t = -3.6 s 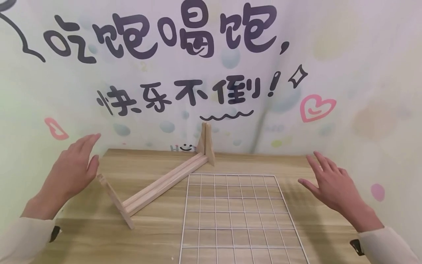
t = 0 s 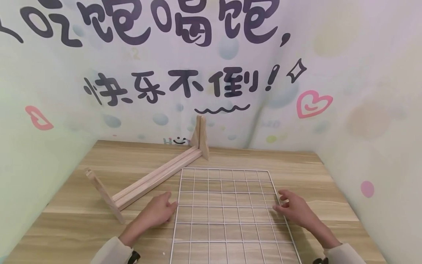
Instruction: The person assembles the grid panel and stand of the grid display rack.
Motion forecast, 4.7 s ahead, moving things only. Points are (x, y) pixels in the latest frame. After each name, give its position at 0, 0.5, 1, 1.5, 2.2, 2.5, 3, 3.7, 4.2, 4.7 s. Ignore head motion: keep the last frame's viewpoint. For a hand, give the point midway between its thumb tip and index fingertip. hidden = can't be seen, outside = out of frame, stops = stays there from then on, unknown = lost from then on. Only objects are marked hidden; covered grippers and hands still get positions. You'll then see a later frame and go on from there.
white wire grid panel: (230, 210) (229, 210) (230, 210) (230, 212) (229, 211) (229, 211) (230, 210) (226, 207) (225, 201) (224, 192)
left hand: (174, 197) (181, 208) (178, 209) (177, 211) (175, 213) (179, 211) (179, 207) (176, 199) (174, 193) (171, 186)
right hand: (275, 199) (275, 205) (276, 205) (279, 207) (277, 203) (277, 202) (279, 201) (275, 198) (274, 193) (273, 185)

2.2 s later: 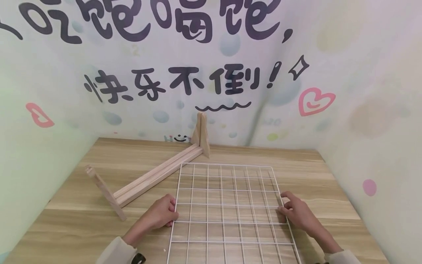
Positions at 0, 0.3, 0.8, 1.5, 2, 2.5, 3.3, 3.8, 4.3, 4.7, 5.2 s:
white wire grid panel: (230, 209) (230, 209) (230, 208) (227, 205) (226, 199) (224, 190) (226, 181) (225, 177) (225, 174) (226, 172) (225, 169)
left hand: (176, 211) (180, 209) (180, 205) (177, 196) (174, 191) (172, 184) (170, 174) (167, 169) (165, 166) (164, 164) (164, 162)
right hand: (278, 202) (278, 200) (280, 199) (276, 196) (275, 191) (274, 184) (278, 174) (278, 169) (280, 165) (281, 164) (281, 162)

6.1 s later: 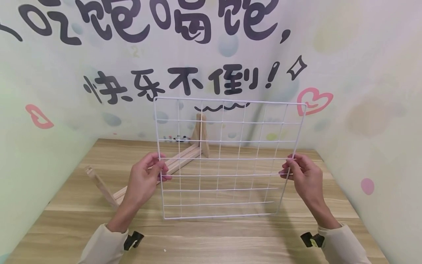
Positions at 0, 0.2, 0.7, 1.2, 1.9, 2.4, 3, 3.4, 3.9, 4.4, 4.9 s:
white wire grid panel: (228, 166) (228, 164) (228, 164) (227, 160) (228, 159) (230, 159) (234, 158) (235, 158) (239, 157) (242, 155) (247, 153)
left hand: (166, 160) (167, 158) (166, 158) (163, 156) (162, 158) (164, 157) (166, 157) (168, 156) (173, 157) (175, 156) (154, 157)
right hand: (286, 159) (286, 158) (288, 157) (292, 150) (231, 160) (226, 160) (223, 156) (225, 153) (232, 152) (235, 149) (241, 145)

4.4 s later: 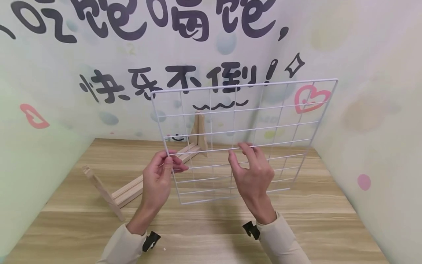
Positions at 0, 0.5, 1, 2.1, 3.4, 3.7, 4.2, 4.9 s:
white wire grid panel: (241, 153) (246, 151) (250, 147) (254, 142) (260, 139) (263, 138) stops
wooden rack stand: (159, 174) (159, 174) (159, 174) (158, 173) (166, 174) (168, 174) (175, 173) (183, 174)
left hand: (174, 155) (153, 156) (83, 159) (104, 179) (111, 174) (114, 173) (120, 171) (130, 167)
right hand: (234, 148) (240, 144) (242, 140) (246, 136) (253, 131) (256, 130) stops

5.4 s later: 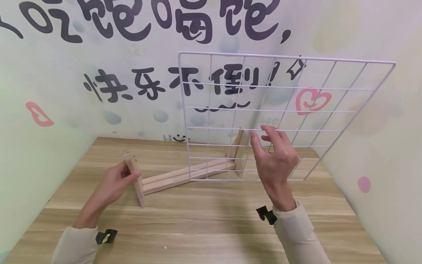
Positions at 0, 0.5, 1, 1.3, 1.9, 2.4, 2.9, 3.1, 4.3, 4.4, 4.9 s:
white wire grid panel: (264, 136) (264, 134) (263, 130) (262, 128) (262, 123) (259, 118) (255, 113) (253, 110) (241, 96) (240, 95) (233, 92)
wooden rack stand: (190, 175) (196, 175) (200, 177) (203, 177) (206, 178) (209, 179) (212, 180) stops
left hand: (138, 164) (144, 163) (148, 161) (151, 160) (156, 160) (159, 159) (162, 158) stops
right hand: (258, 129) (258, 126) (257, 122) (257, 120) (257, 114) (253, 109) (248, 104) (247, 101) (234, 87) (233, 86) (226, 82)

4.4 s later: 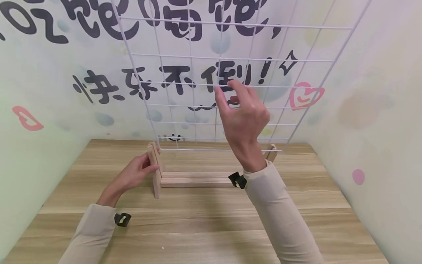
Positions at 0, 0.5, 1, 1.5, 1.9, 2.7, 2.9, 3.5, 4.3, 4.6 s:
white wire grid panel: (231, 93) (224, 90) (222, 91) (219, 91) (220, 92) (217, 97) (217, 98) (217, 103) (218, 108) (216, 109)
right hand: (223, 84) (216, 80) (213, 80) (210, 81) (211, 81) (207, 87) (208, 89) (209, 94) (209, 100) (208, 102)

